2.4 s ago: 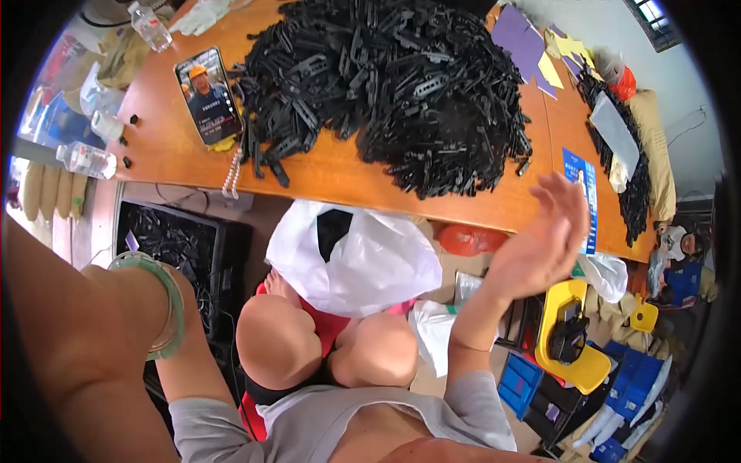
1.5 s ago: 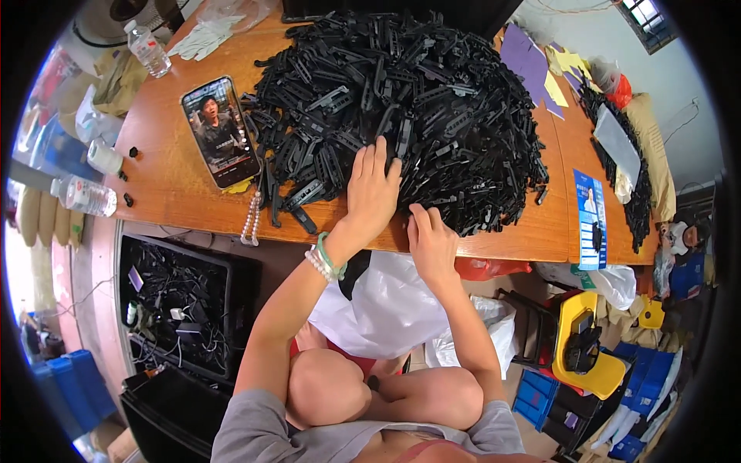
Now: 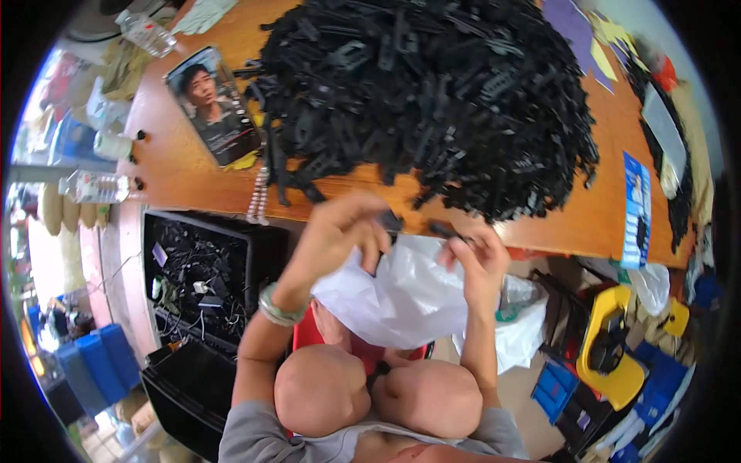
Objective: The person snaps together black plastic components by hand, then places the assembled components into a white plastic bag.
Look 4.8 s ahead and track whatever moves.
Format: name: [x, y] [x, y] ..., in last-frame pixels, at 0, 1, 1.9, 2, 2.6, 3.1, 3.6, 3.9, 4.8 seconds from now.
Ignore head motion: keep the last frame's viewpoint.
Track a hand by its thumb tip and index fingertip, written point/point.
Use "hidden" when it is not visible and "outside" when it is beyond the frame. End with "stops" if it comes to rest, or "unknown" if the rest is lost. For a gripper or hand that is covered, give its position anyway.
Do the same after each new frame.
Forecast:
black plastic housing: [382, 231] [407, 252] [398, 283] [388, 282] hidden hidden hidden hidden hidden
thin black plastic lever: [447, 231] [414, 268] [408, 289] [397, 285] hidden hidden hidden hidden hidden
black plastic housing: hidden hidden hidden hidden hidden hidden [400, 228] [405, 221] [410, 214]
left hand: [372, 226]/[385, 208] [403, 275]/[411, 237] [392, 302]/[401, 276] [388, 285]/[392, 261] [360, 155]/[368, 138] [377, 132]/[369, 125] [408, 229]/[405, 223] [414, 219]/[422, 206] [408, 210]/[413, 200]
right hand: [453, 241]/[459, 230] [414, 268]/[416, 260] [410, 287]/[412, 266] [425, 268]/[426, 249] [429, 201]/[432, 190] [417, 173]/[424, 161] [428, 150]/[433, 128] [422, 164]/[428, 142] [421, 193]/[422, 168]

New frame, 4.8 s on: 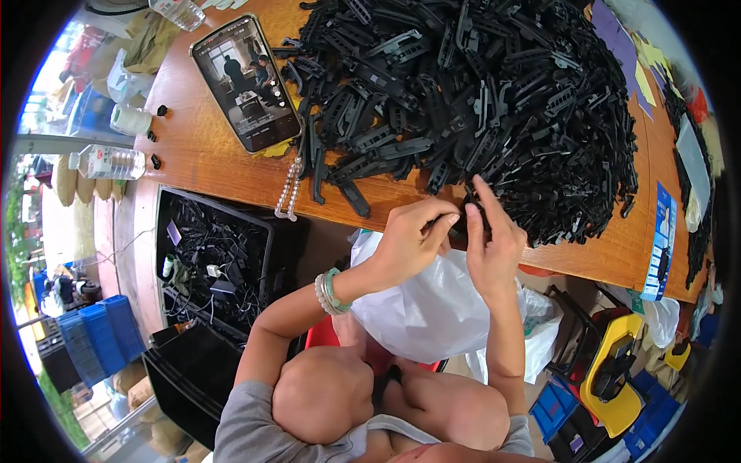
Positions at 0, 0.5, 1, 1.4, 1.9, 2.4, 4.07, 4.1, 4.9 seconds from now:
black plastic housing: [452, 226] [438, 220] [447, 230] [450, 222] [453, 241] [451, 257] hidden hidden hidden
thin black plastic lever: [474, 206] [464, 229] [494, 238] [479, 257] [464, 270] [465, 265] hidden hidden hidden
thin black plastic lever: hidden hidden [458, 199] [458, 199] [458, 199] [458, 199] [450, 211] [447, 213] [468, 256]
left hand: [451, 221]/[456, 211] [447, 210]/[449, 214] [453, 222]/[450, 218] [438, 221]/[448, 210] [435, 243]/[451, 238] [449, 275]/[458, 249] [440, 153]/[436, 148] [441, 152]/[437, 149] [440, 238]/[458, 223]
right hand: [468, 206]/[473, 178] [453, 218]/[463, 211] [484, 236]/[493, 220] [472, 263]/[483, 251] [456, 277]/[464, 262] [460, 271]/[468, 258] [450, 222]/[451, 204] [449, 224]/[451, 207] [460, 253]/[468, 240]

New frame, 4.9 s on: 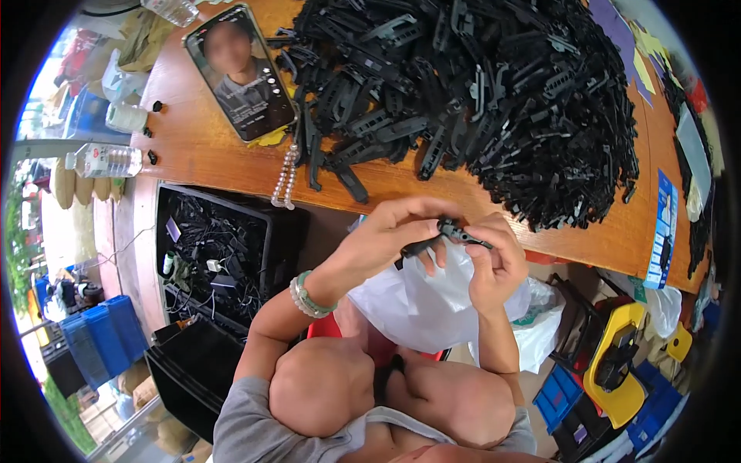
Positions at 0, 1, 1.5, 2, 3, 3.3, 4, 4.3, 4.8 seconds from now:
black plastic housing: [425, 238] [440, 244] [439, 243] hidden hidden hidden hidden hidden hidden
black plastic housing: [433, 154] [433, 154] [433, 154] [433, 154] [426, 185] [424, 193] [449, 215] [453, 221] [451, 241]
thin black plastic lever: hidden hidden hidden hidden hidden [517, 183] [468, 224] [468, 230] [462, 249]
left hand: [436, 222]/[455, 207] [438, 265]/[444, 234] [440, 262]/[443, 235] [423, 190]/[424, 172] [413, 194]/[412, 178] [409, 193]/[416, 187] [429, 210]/[441, 206] [447, 247]/[449, 215] [443, 255]/[450, 232]
right hand: [458, 237]/[466, 224] [440, 260]/[458, 223] [444, 251]/[455, 227] [467, 218]/[477, 201] [477, 184]/[480, 166] [513, 186]/[521, 180] [470, 224]/[470, 211] [466, 238]/[473, 219] [444, 253]/[464, 224]

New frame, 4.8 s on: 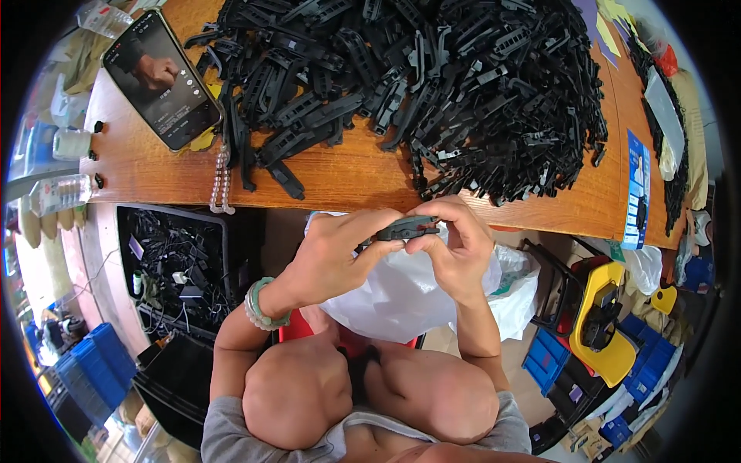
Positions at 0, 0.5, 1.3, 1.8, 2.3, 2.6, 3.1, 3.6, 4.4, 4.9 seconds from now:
black plastic housing: hidden hidden hidden [373, 201] [386, 210] [394, 222] [396, 221] [396, 220] [410, 231] [398, 239]
thin black plastic lever: hidden hidden [428, 182] [422, 219] [401, 222] [410, 232] [408, 227] [407, 226] [421, 235] [407, 245]
left hand: [396, 243]/[400, 217] [393, 260]/[396, 226] [340, 114]/[332, 107] [364, 189]/[378, 184] [388, 237]/[388, 199] [381, 243]/[391, 211] [381, 239]/[391, 207] [381, 236]/[389, 207] [395, 255]/[400, 224] [399, 260]/[398, 228]
right hand: [397, 240]/[415, 207] [400, 247]/[414, 222] [415, 174]/[427, 167] [426, 225]/[429, 202] [399, 225]/[413, 199] [393, 236]/[408, 205] [393, 231]/[406, 205] [391, 234]/[405, 203] [407, 234]/[416, 216] [412, 241]/[413, 224]

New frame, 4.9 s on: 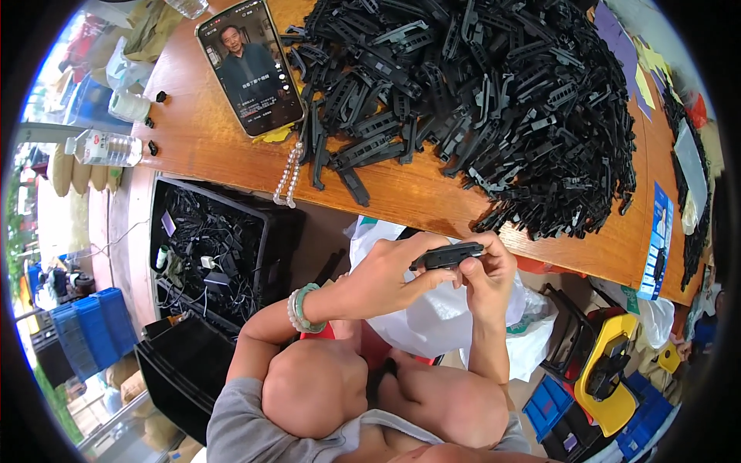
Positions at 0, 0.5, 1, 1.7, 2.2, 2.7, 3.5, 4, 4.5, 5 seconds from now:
black plastic housing: [447, 256] [430, 281] hidden hidden hidden hidden hidden hidden hidden hidden
thin black plastic lever: [454, 262] [438, 286] hidden hidden hidden hidden hidden hidden hidden hidden
black plastic housing: hidden hidden hidden [434, 211] [438, 230] [444, 245] [438, 255] hidden hidden hidden
thin black plastic lever: hidden hidden hidden [465, 222] [450, 242] [456, 251] [445, 261] hidden hidden hidden
black plastic housing: [353, 185] [353, 185] [353, 185] [353, 185] [353, 185] [353, 185] [353, 185] [351, 183] [372, 196] [392, 200]
thin black plastic lever: hidden hidden hidden hidden hidden hidden hidden hidden [469, 203] [452, 194]
left hand: [445, 275]/[449, 246] [426, 252]/[423, 230] [363, 157]/[352, 143] [435, 206]/[441, 207] [441, 255]/[444, 227] [433, 258]/[444, 230] [435, 280]/[442, 246] [328, 194]/[338, 175] [370, 200]/[367, 189] [376, 192]/[389, 191]
right hand: [459, 258]/[461, 245] [439, 282]/[444, 264] [481, 189]/[488, 178] [468, 236]/[461, 221] [453, 244]/[458, 234] [446, 253]/[457, 229] [446, 266]/[451, 235] [503, 232]/[497, 210] [482, 220]/[480, 207] [463, 215]/[464, 202]

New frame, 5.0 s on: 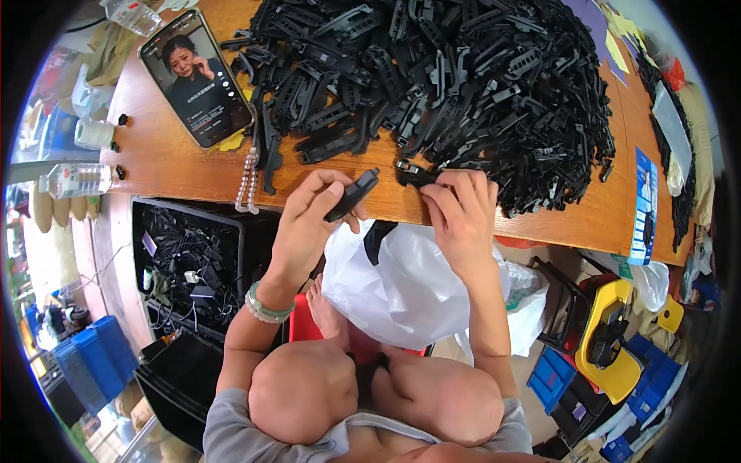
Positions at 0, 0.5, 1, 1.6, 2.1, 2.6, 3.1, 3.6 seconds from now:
black plastic housing: [352, 194] [351, 191] [412, 229] [411, 242] hidden hidden hidden hidden
thin black plastic lever: [419, 181] [421, 191] [429, 239] [427, 248] hidden hidden hidden hidden
black plastic housing: [329, 144] [329, 144] [329, 144] [329, 144] [359, 175] [392, 210] [404, 222] [413, 239]
thin black plastic lever: [413, 169] [413, 169] [413, 169] [413, 169] [406, 171] [419, 220] [420, 234] [423, 247]
left hand: [337, 188]/[351, 186] [339, 186]/[357, 177] [412, 255]/[414, 217] [404, 259]/[415, 231] [341, 155]/[337, 145] [384, 207]/[386, 200] [394, 226]/[406, 217] [401, 256]/[410, 227]
right hand: [433, 200]/[431, 187] [433, 199]/[438, 183] [418, 246]/[429, 223] [409, 258]/[422, 227] [429, 187]/[428, 175] [433, 230]/[435, 218] [415, 239]/[423, 229] [419, 236]/[441, 209]

